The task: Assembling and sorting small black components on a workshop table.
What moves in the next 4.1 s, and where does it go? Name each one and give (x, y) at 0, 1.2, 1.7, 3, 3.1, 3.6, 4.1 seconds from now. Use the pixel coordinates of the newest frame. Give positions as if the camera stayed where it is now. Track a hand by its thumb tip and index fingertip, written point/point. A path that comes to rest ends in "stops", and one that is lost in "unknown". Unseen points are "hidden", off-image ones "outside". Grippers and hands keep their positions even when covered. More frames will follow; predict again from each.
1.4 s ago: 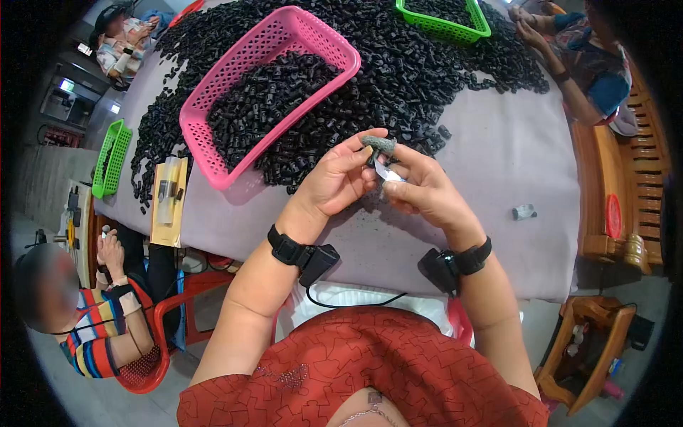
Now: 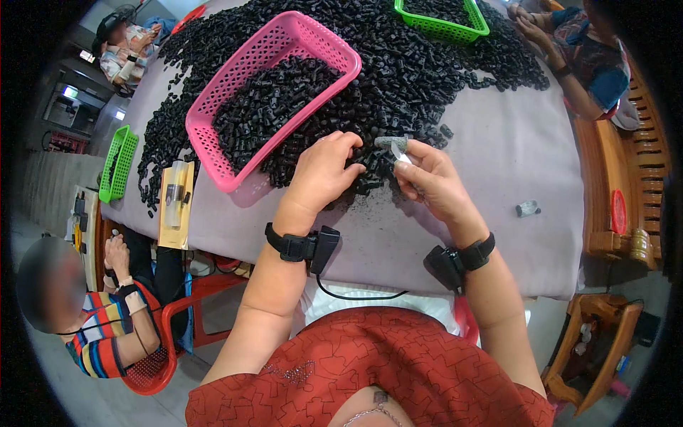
small knife with blue-white handle: (402, 158) (404, 158) (391, 173) stops
left hand: (362, 167)/(357, 149) (363, 141)/(369, 137) (367, 142)/(379, 131) (366, 146)/(382, 136) stops
right hand: (397, 162)/(387, 154) (398, 161)/(387, 145) (389, 177)/(379, 140) (387, 180)/(375, 147) stops

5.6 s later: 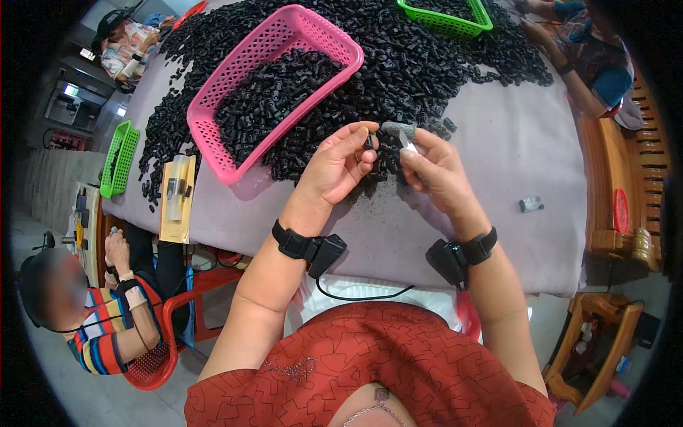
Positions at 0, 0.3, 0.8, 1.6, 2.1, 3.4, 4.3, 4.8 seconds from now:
pink plastic basket: (274, 92) (274, 92) (274, 92) (274, 92) (274, 92) (276, 84) (356, 103) (523, 251)
small knife with blue-white handle: (410, 148) (410, 149) (394, 166) (394, 169) (400, 159) (385, 192) stops
batch of small black components: (274, 101) (274, 101) (274, 101) (274, 101) (274, 101) (280, 97) (359, 116) (513, 263)
small black plastic component: (369, 141) (376, 139) (379, 148) (382, 148) (383, 147) hidden hidden hidden
left hand: (361, 131)/(372, 127) (365, 132)/(378, 123) (372, 138)/(386, 124) (374, 140)/(387, 125) (374, 137)/(385, 123) (233, 148)/(240, 149) (269, 183)/(267, 170) (411, 214)/(428, 191)
right hand: (403, 150)/(392, 138) (402, 152)/(393, 136) (391, 171)/(380, 136) (392, 173)/(379, 150) (395, 164)/(382, 142) (395, 154)/(388, 124) (538, 156)/(501, 113) (607, 317)/(591, 281)

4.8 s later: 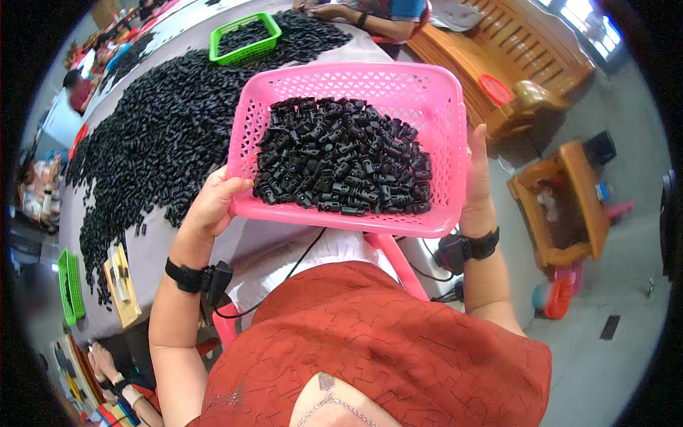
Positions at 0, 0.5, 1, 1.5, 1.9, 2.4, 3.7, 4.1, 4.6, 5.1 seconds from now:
pink plastic basket: (348, 147) (420, 144) (516, 160) (481, 197) (475, 201) (479, 201) (503, 179) (506, 90) (227, 102) (175, 103)
batch of small black components: (339, 158) (409, 146) (507, 164) (475, 201) (458, 200) (439, 203) (405, 215) stops
left hand: (250, 181)/(257, 162) (323, 139)/(321, 125) (280, 168)/(281, 159) (274, 165)/(280, 160) (276, 168)/(280, 162) (277, 170)/(282, 164) (276, 171)/(281, 164) (301, 175)/(302, 161) (182, 166)/(204, 161) (126, 165)/(142, 157)
right hand: (477, 129)/(431, 120) (495, 166)/(486, 153) (539, 191)/(542, 187) (508, 211)/(514, 210) (497, 207)/(504, 206) (492, 199)/(509, 196) (513, 184)/(538, 184) (551, 141)/(553, 135) (308, 72)/(311, 57) (219, 62)/(221, 57)

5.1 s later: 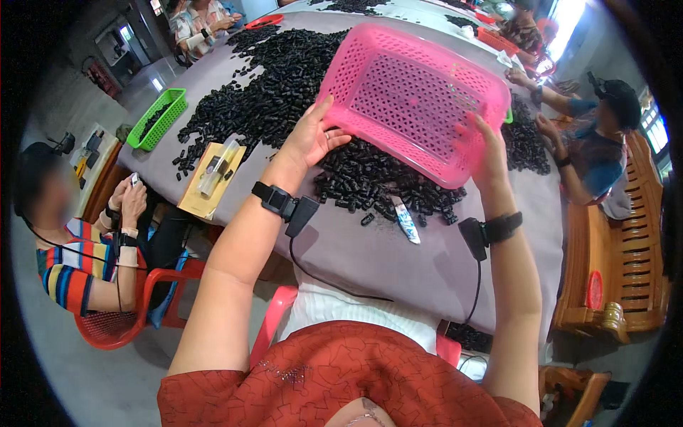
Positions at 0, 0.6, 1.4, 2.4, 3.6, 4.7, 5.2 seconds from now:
pink plastic basket: (414, 102) (331, 101) (326, 120) (357, 104) (362, 130) (355, 140) (355, 140)
small knife with blue-white handle: (404, 219) (404, 219) (404, 219) (404, 219) (414, 235) (413, 224) (439, 209)
left hand: (325, 101)/(340, 107) (295, 135)/(303, 137) (325, 163)/(333, 165) (360, 138)/(365, 137) (365, 168)/(367, 165) (378, 230)/(378, 220) (386, 223)/(389, 217)
right hand: (479, 116)/(476, 107) (402, 132)/(416, 118) (372, 163)/(376, 142) (428, 252)/(431, 224) (425, 247)/(424, 234) (410, 238)/(402, 231) (443, 193)/(430, 209)

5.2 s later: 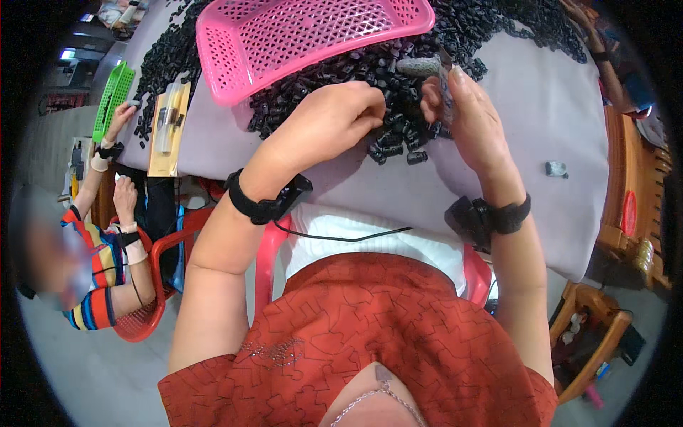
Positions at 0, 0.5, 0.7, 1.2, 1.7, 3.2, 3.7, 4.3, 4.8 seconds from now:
small knife with blue-white handle: (446, 94) (451, 81) (457, 73) (409, 121) (400, 112) (438, 105) (437, 104) (443, 98) (441, 96)
small black plastic component: hidden (386, 160) (383, 159) (309, 152) (347, 107) (416, 85) stops
left hand: (374, 121)/(376, 111) (381, 163)/(386, 148) (376, 166)/(386, 151) (306, 153)/(311, 140) (346, 116)/(348, 108) (408, 68)/(421, 76) (408, 69)/(420, 76) (412, 69)/(428, 72) (409, 70)/(427, 68)
right hand: (450, 68)/(434, 94) (447, 76)/(443, 99) (452, 73)/(448, 96) (415, 128)/(413, 145) (401, 115)/(396, 129) (430, 105)/(421, 73) (431, 106)/(419, 73) (439, 99)/(428, 70) (438, 98)/(429, 67)

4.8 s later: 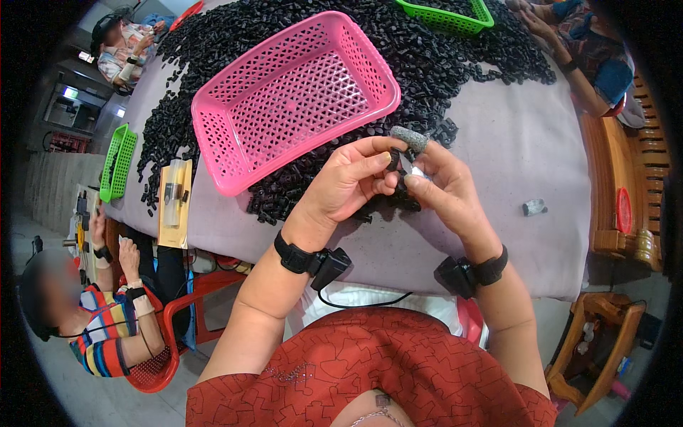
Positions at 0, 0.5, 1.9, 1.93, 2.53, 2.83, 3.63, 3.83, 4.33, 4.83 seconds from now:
small black plastic component: (393, 160) (386, 156) (391, 167) (392, 167) (392, 169) (323, 110) (318, 130) stops
left hand: (383, 153)/(400, 146) (376, 145)/(385, 141) (385, 152)/(391, 138) (385, 153)/(391, 139) (388, 154)/(393, 138) (326, 116)/(317, 108) (374, 155)/(375, 134) (375, 159)/(377, 140) (382, 148)/(388, 134) (380, 148)/(386, 144)
right hand: (409, 178)/(400, 146) (409, 176)/(401, 156) (406, 183)/(394, 156) (407, 183)/(394, 157) (405, 185)/(395, 155) (412, 174)/(403, 145) (411, 168)/(403, 150) (412, 169)/(403, 152) (401, 187)/(398, 149) (399, 188)/(395, 149)

